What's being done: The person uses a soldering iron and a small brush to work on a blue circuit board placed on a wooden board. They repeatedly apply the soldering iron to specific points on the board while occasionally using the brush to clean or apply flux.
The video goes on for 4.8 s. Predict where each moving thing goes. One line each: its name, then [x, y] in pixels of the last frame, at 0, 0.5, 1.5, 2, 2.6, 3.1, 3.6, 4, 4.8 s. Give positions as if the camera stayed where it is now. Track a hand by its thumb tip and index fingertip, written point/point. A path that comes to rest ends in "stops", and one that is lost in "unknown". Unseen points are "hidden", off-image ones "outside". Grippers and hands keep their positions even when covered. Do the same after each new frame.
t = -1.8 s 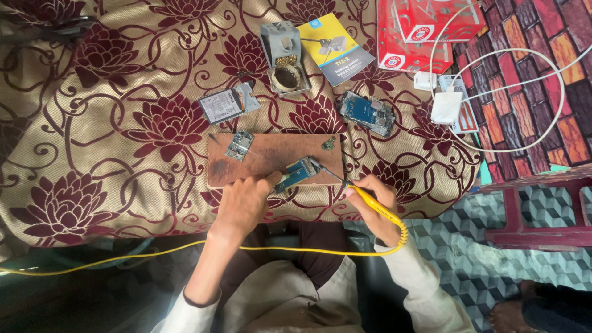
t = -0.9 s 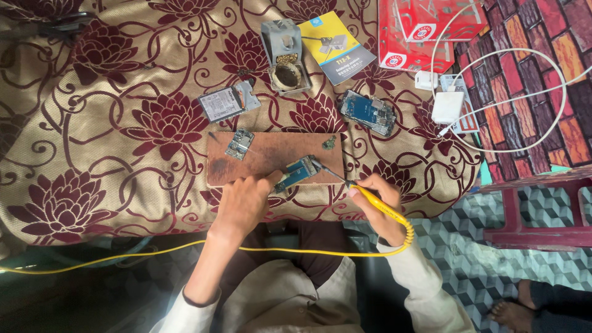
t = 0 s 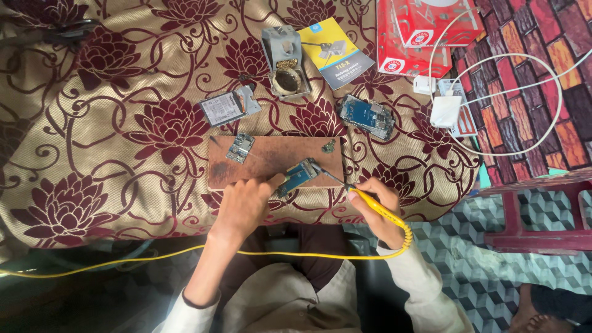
small green and white brush: [283, 181] [286, 179] [292, 173] [286, 177] [287, 179] [290, 185] [286, 179] [288, 180] [290, 176]
left hand: [263, 196]/[281, 172] [278, 206]/[298, 177] [268, 196]/[286, 166] [266, 199]/[280, 169] [269, 201]/[282, 170] [270, 206]/[283, 176] [267, 196]/[280, 171] [269, 199]/[283, 174] [272, 197]/[283, 168]

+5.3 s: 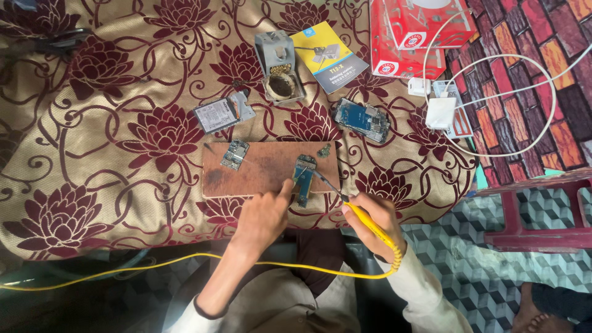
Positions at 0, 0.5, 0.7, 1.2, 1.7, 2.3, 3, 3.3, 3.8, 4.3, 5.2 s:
yellow soldering iron: [354, 208] [353, 208] [351, 203] [352, 201] [357, 193] [362, 180] [365, 181] [363, 186] stops
small green and white brush: [294, 181] [298, 181] [298, 179] [297, 178] [286, 176] [278, 167] [276, 165] [277, 168] stops
left hand: [280, 211]/[286, 177] [292, 218]/[290, 179] [293, 219]/[291, 180] [286, 211]/[288, 176] [278, 187]/[276, 172] [280, 173]/[276, 161] [277, 171]/[275, 159] [278, 173]/[274, 160] [278, 174]/[275, 162] [278, 174]/[277, 166] [279, 174]/[280, 167]
right hand: [344, 208]/[351, 206] [342, 206]/[349, 203] [342, 201]/[349, 197] [341, 199]/[349, 196] [350, 195]/[356, 194] [355, 181]/[361, 183] [358, 183]/[366, 185] [357, 188]/[365, 189] stops

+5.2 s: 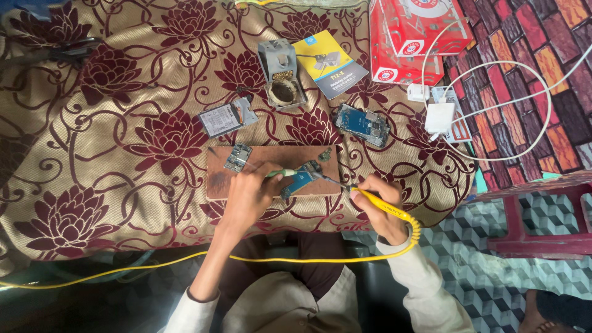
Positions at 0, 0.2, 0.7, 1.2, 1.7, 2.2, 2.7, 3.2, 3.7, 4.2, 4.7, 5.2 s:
left hand: [280, 177]/[281, 170] [277, 176]/[277, 170] [280, 180]/[279, 172] [279, 180]/[278, 172] [280, 180]/[280, 172] [278, 177]/[280, 173] [278, 178]/[279, 173] [280, 183]/[279, 177] [279, 183]/[279, 176] [278, 183]/[275, 176] [276, 184]/[272, 175] [279, 191]/[281, 171]

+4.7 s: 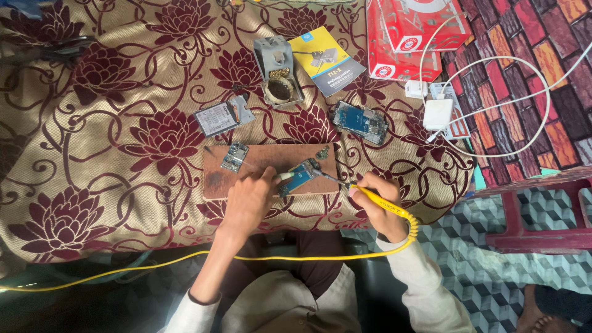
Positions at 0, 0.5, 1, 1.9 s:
left hand: [275, 183]/[271, 174] [277, 189]/[280, 169] [267, 190]/[279, 171] [265, 191]/[273, 170]

